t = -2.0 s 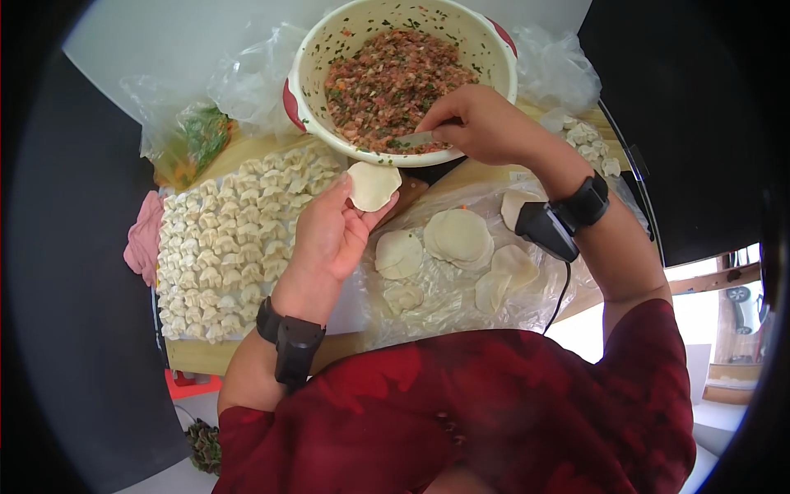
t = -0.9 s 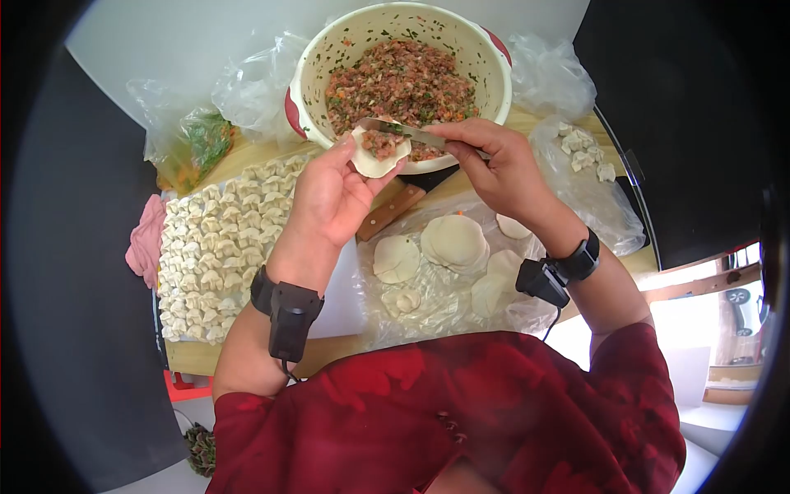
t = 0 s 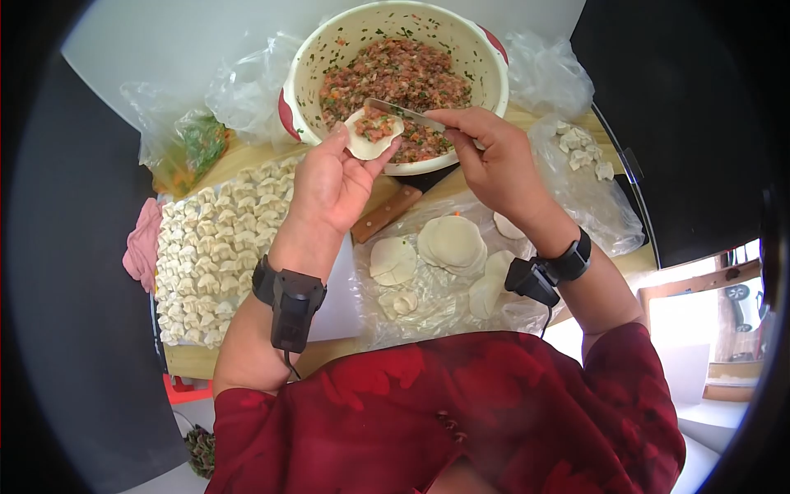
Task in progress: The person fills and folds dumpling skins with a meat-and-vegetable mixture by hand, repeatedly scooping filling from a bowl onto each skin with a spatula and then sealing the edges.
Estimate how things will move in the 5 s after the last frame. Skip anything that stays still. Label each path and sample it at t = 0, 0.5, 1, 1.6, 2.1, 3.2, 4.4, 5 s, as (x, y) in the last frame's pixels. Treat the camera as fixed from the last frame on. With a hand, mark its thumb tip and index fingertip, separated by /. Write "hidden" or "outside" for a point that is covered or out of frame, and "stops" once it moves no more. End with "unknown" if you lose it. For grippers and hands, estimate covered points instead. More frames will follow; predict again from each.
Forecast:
metal spatula: (417, 117) (408, 128) (424, 112) (423, 118) (415, 117) (416, 177) (395, 261) (405, 146)
round dumpling skin: (373, 132) (372, 133) (372, 135) (369, 134) (350, 207) (374, 198) (386, 203) (392, 203)
right hand: (458, 134)/(440, 116) (454, 144)/(431, 131) (462, 125)/(448, 114) (462, 135)/(448, 121) (446, 112)/(436, 108) (462, 191)/(439, 177) (419, 239)/(403, 223) (401, 192)/(412, 183)

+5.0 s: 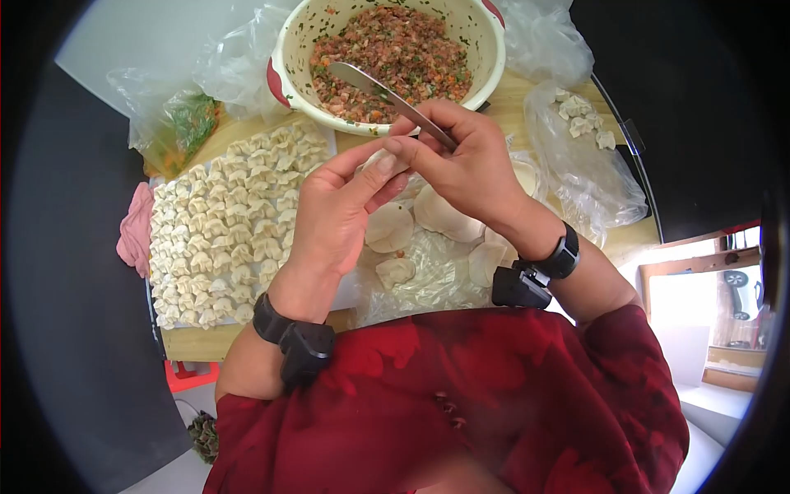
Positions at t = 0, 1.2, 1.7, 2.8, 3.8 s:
metal spatula: (397, 103) (377, 116) (460, 105) (390, 222) (492, 208)
round dumpling skin: (385, 162) (384, 166) (318, 221) hidden hidden
round dumpling skin: (485, 266) (485, 266) (485, 266) (485, 266) (486, 244)
left hand: (385, 156)/(397, 141) (381, 162)/(376, 155) (307, 215)/(306, 210) (327, 216)/(328, 206) (391, 227)/(397, 218)
right hand: (394, 149)/(405, 140) (398, 151)/(405, 156) (452, 155)/(434, 157) (411, 228)/(416, 220) (503, 242)/(502, 228)

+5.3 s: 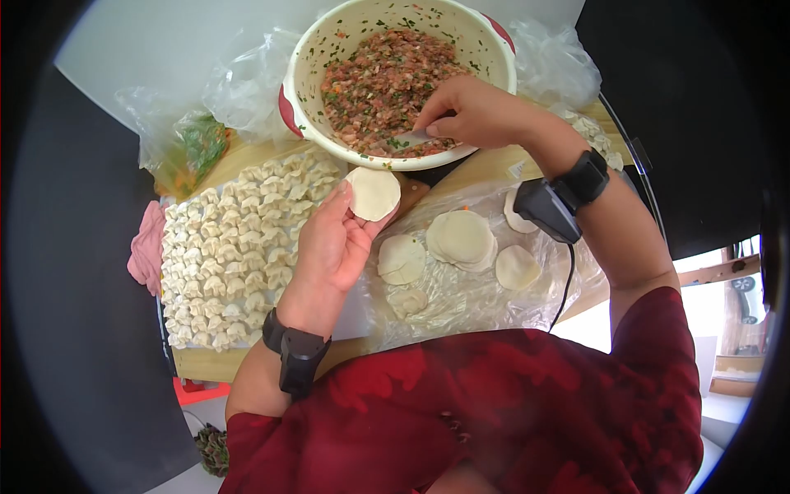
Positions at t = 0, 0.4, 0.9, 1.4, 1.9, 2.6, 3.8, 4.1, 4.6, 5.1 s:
metal spatula: (415, 137) (399, 175) (396, 139) (405, 140) (384, 169) (404, 144) (424, 102) (432, 112) (410, 153) (398, 178)
round dumpling skin: (372, 193) (367, 191) (365, 191) (355, 188) (348, 190) (368, 159) (424, 177) (407, 172) (411, 189) (376, 229)
left hand: (344, 183)/(365, 175) (337, 179)/(357, 167) (336, 182)/(358, 173) (329, 181)/(347, 168) (318, 184)/(340, 170) (336, 148)/(358, 132) (413, 163)/(428, 149) (376, 152)/(402, 149) (396, 186)/(395, 166) (382, 211)/(374, 204)
right hand: (436, 132)/(427, 128) (437, 173)/(419, 166) (421, 135)/(410, 132) (431, 138)/(417, 133) (445, 185)/(407, 170) (461, 156)/(436, 140) (418, 155)/(421, 160) (431, 149)/(426, 158) (419, 189)/(425, 177) (397, 204)/(396, 198)

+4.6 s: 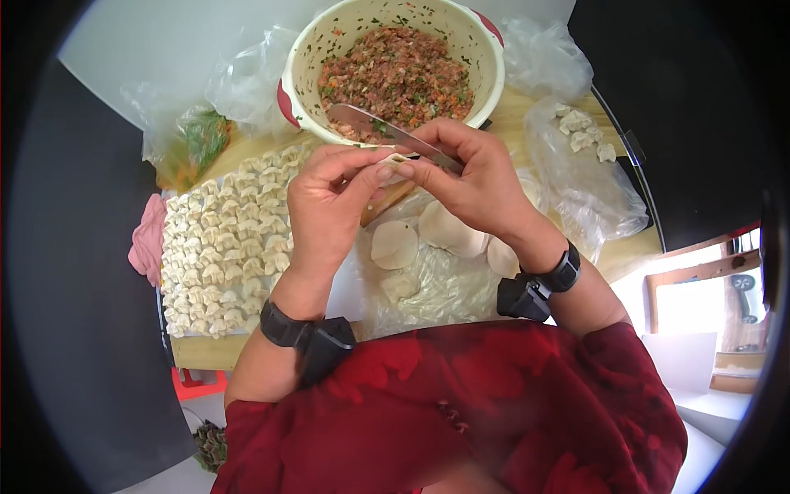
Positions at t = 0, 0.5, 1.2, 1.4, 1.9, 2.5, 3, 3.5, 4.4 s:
metal spatula: (397, 136) (386, 157) (525, 213) (539, 242) (501, 212) (484, 233) (451, 163) (453, 94) (429, 123)
round dumpling skin: (396, 164) (375, 186) (321, 255) (325, 252) hidden hidden hidden hidden hidden
round dumpling skin: (502, 257) (502, 257) (502, 257) (502, 257) (481, 268) (466, 270) (462, 249) (385, 201) (381, 178)
left hand: (385, 167)/(384, 148) (372, 190)/(364, 183) (321, 250)/(317, 246) (320, 253)/(320, 246) (428, 271)/(436, 231) (413, 250)/(420, 237) (418, 200)/(455, 206) (376, 186)/(391, 177) (353, 165)/(377, 155)
right hand: (407, 168)/(412, 158) (386, 182)/(384, 176) (519, 241)/(522, 232) (522, 253)/(528, 244) (496, 246)/(498, 241) (484, 262)/(493, 251) (438, 220)/(437, 214) (469, 89)/(469, 89) (443, 119)/(443, 118)

